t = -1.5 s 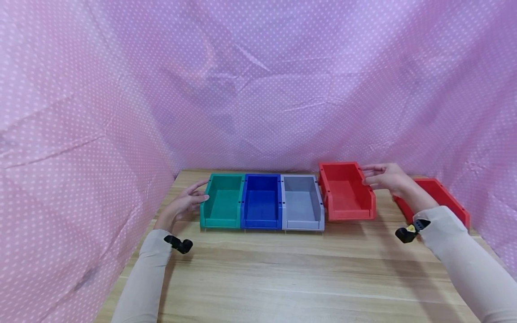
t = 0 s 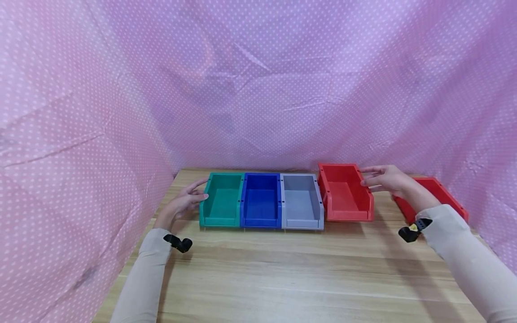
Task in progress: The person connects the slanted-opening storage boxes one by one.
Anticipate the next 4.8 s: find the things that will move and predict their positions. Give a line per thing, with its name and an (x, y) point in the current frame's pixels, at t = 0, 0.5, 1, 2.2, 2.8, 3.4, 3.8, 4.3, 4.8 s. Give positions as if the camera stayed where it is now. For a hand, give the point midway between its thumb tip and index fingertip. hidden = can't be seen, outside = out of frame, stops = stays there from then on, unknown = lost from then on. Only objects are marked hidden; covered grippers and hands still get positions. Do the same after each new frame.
right hand: (361, 177) (359, 169) (336, 176) (326, 189) (325, 190) (324, 192) stops

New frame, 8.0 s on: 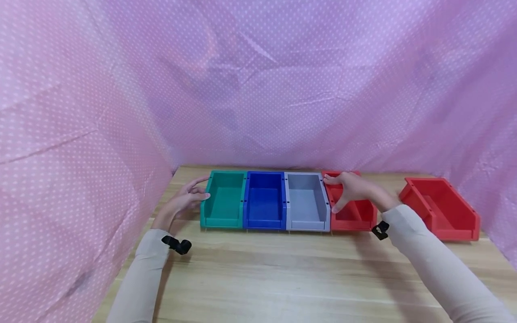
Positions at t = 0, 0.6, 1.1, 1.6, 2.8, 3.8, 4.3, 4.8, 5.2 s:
red storage box: (439, 208) (439, 208) (439, 208) (439, 208) (439, 208) (438, 209) (438, 209) (425, 208) (416, 206)
right hand: (325, 196) (326, 196) (325, 197) (326, 198) (391, 175) unknown

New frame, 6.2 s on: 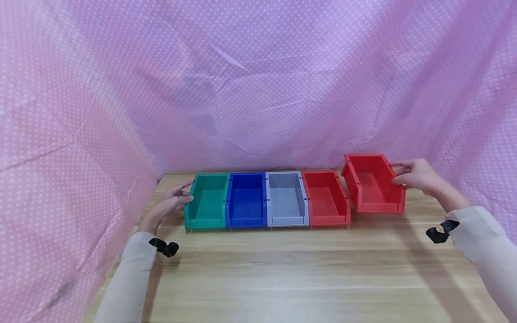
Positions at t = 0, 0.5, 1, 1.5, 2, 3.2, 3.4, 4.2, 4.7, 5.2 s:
right hand: (393, 174) (389, 175) (387, 175) (385, 177) (384, 177) (351, 183) (351, 185) stops

